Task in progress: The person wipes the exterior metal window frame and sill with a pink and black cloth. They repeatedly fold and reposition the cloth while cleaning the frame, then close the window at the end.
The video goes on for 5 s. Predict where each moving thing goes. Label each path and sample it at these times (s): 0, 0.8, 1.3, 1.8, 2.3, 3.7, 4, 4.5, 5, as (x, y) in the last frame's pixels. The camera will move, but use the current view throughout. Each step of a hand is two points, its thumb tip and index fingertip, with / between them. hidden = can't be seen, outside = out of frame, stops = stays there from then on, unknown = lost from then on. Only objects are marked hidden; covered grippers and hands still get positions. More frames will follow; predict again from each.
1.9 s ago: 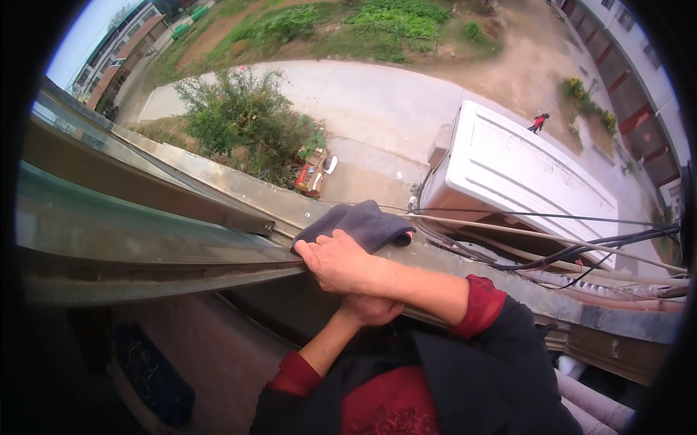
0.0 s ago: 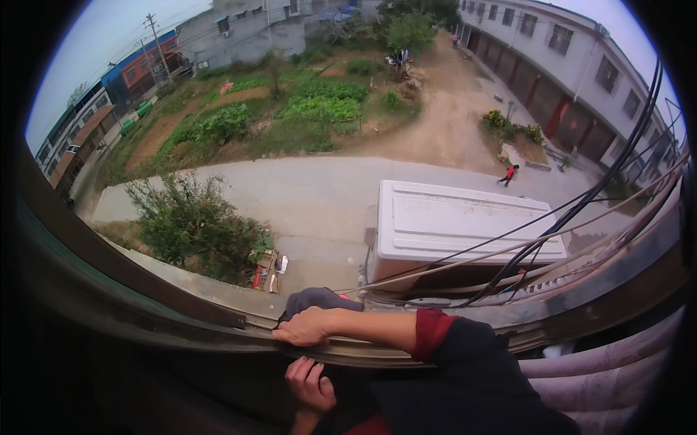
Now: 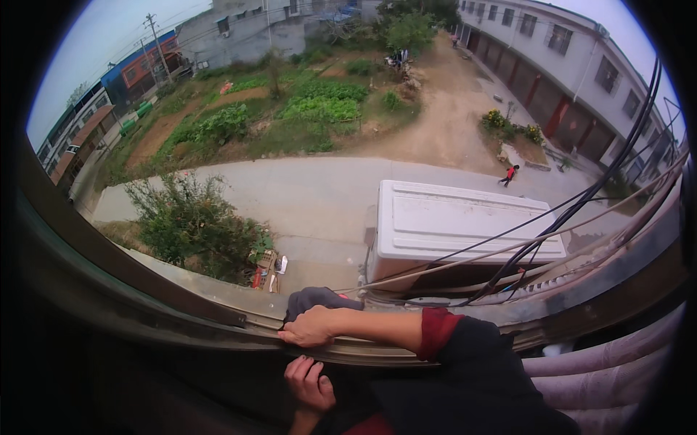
pink and black cloth: (319, 301) (367, 316) (362, 315) (383, 311) (475, 288) (417, 327) (413, 322) (352, 258) (368, 322)
left hand: (327, 377)/(319, 364) (384, 357)/(375, 351) (386, 359)/(375, 353) (439, 349)/(441, 338) (421, 273)/(418, 269) (376, 362)/(368, 350) (394, 357)/(395, 339) (334, 262)/(330, 251) (339, 355)/(341, 347)
right hand: (279, 339)/(300, 338) (403, 356)/(400, 347) (397, 346)/(399, 337) (449, 323)/(446, 320) (503, 273)/(501, 268) (466, 350)/(477, 347) (416, 359)/(425, 352) (371, 269)/(369, 263) (420, 352)/(421, 344)

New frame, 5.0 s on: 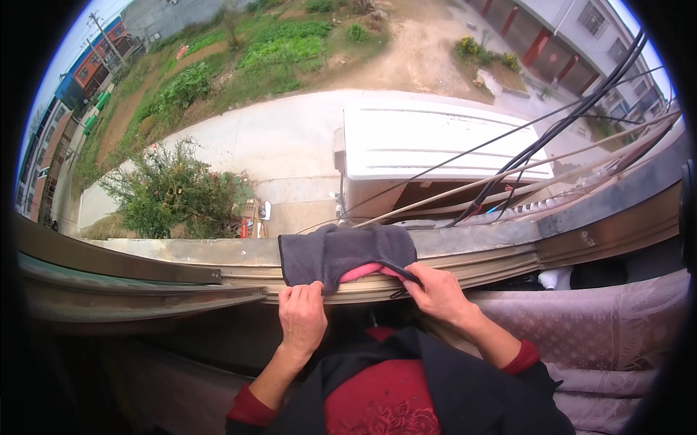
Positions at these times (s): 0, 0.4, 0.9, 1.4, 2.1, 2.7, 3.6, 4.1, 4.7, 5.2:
pink and black cloth: (346, 254) (337, 252) (309, 190) (325, 261) (390, 194) (389, 260) (389, 261) (472, 188) (398, 223) (378, 252)
left hand: (321, 296)/(322, 286) (332, 291)/(330, 281) (267, 192)/(270, 192) (295, 294)/(295, 284) (333, 199)/(337, 196) (359, 294)/(360, 286) (366, 301)/(368, 290) (420, 208)/(429, 198) (297, 274)/(296, 265) (306, 278)/(305, 267)
right hand: (408, 283)/(408, 274) (355, 292)/(353, 286) (337, 165)/(330, 164) (383, 280)/(382, 273) (446, 204)/(438, 191) (439, 284)/(433, 273) (463, 279)/(460, 269) (513, 217)/(508, 195) (389, 247)/(368, 237) (399, 287)/(390, 279)

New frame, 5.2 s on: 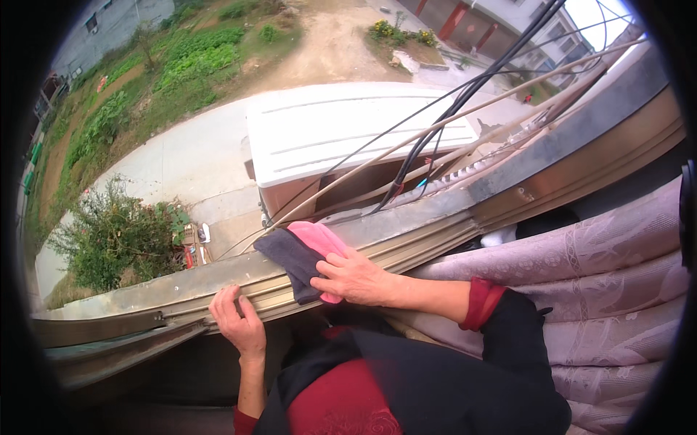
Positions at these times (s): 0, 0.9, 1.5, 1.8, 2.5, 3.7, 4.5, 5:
pink and black cloth: (303, 256) (418, 198) (378, 235) (375, 202) (308, 254) (280, 270) (238, 250) (272, 256)
left hand: (241, 298)/(237, 288) (244, 299)/(243, 288) (366, 261)/(347, 220) (366, 255)/(354, 234) (290, 298)/(288, 281) (273, 309)/(272, 295) (217, 303)/(214, 291) (320, 268)/(321, 257)
right hand: (333, 286)/(322, 280) (461, 197)/(459, 183) (411, 238)/(401, 207) (432, 189)/(450, 144) (378, 263)/(378, 253) (356, 285)/(352, 261) (323, 229)/(317, 219) (333, 265)/(328, 251)

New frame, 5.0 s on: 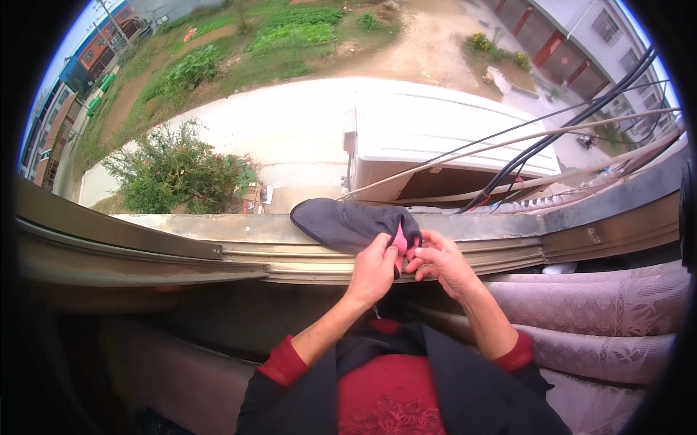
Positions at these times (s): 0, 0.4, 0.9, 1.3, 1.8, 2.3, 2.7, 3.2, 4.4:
pink and black cloth: (357, 225) (405, 217) (413, 225) (456, 209) (449, 232) (482, 225) (495, 209) (502, 221) (525, 228)
pink lace curtain: (599, 332) (599, 332) (599, 332) (599, 332) (599, 332) (632, 331) (629, 342) (634, 336) (624, 351)
left hand: (401, 249)/(404, 239) (356, 252)/(362, 240) (449, 253)/(452, 248) (404, 218)/(411, 209) (440, 275)/(446, 267) (466, 264)/(472, 258) (535, 225)/(538, 219) (523, 275)/(522, 268) (547, 275)/(560, 261)
right hand: (414, 249)/(410, 236) (465, 241)/(462, 229) (464, 244)/(457, 239) (508, 245)/(514, 233) (490, 265)/(491, 248) (533, 279)/(535, 268) (541, 293)/(541, 285) (540, 289)/(539, 283) (540, 300)/(541, 293)

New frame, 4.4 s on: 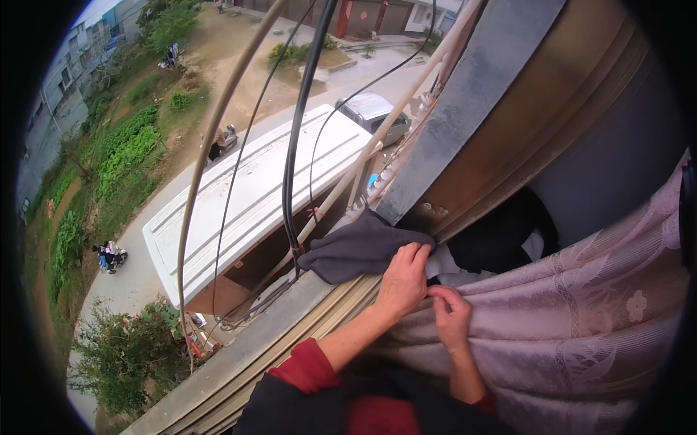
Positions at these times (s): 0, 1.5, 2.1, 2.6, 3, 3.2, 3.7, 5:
pink and black cloth: (359, 247) (390, 235) (428, 219) (511, 115) (389, 246) (371, 234) (372, 240) (257, 339)
pink lace curtain: (577, 315) (619, 296) (654, 275) (639, 276) (628, 293) (628, 304) (609, 321) (586, 322)
left hand: (423, 268)/(427, 244) (465, 223)/(481, 194) (463, 227)/(483, 202) (576, 98)/(606, 75) (399, 269)/(414, 251) (396, 259)/(400, 246) (398, 265)/(398, 246) (279, 361)/(283, 337)
right hand: (436, 296)/(430, 290) (440, 279)/(445, 259) (457, 265)/(480, 233) (471, 267)/(482, 241) (470, 275)/(469, 266) (492, 286)/(490, 279) (495, 295)/(492, 291) (453, 299)/(447, 290)

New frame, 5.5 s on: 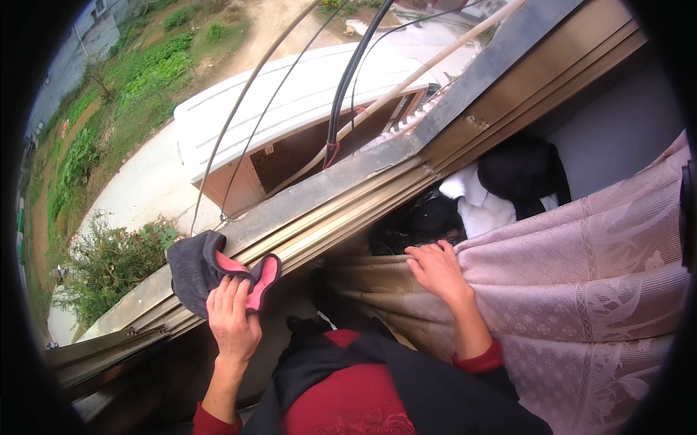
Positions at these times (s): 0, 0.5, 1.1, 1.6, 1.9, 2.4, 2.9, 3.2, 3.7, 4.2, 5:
pink and black cloth: (218, 272) (201, 270) (269, 235) (295, 180) (311, 187) (303, 99) (251, 103) (332, 75) (186, 126) (349, 62) (310, 106)
pink lace curtain: (577, 294) (522, 255) (570, 228) stops
left hand: (245, 309)/(243, 281) (223, 285)/(210, 284) (301, 248)/(305, 227) (217, 319)/(208, 309) (223, 303)/(218, 294) (241, 269)/(227, 256) (243, 277)/(227, 266) (240, 282)/(226, 272) (243, 281)/(227, 273) (249, 281)/(233, 271) (241, 276)/(229, 265)
right hand: (411, 262)/(409, 251) (364, 273)/(358, 262) (300, 263)/(312, 205) (301, 188)/(284, 180) (306, 205)/(302, 187) (313, 62)/(322, 49) (225, 129)/(209, 121) (330, 70)/(331, 63) (185, 151)/(174, 151) (331, 68)/(332, 65) (273, 115)/(276, 107)

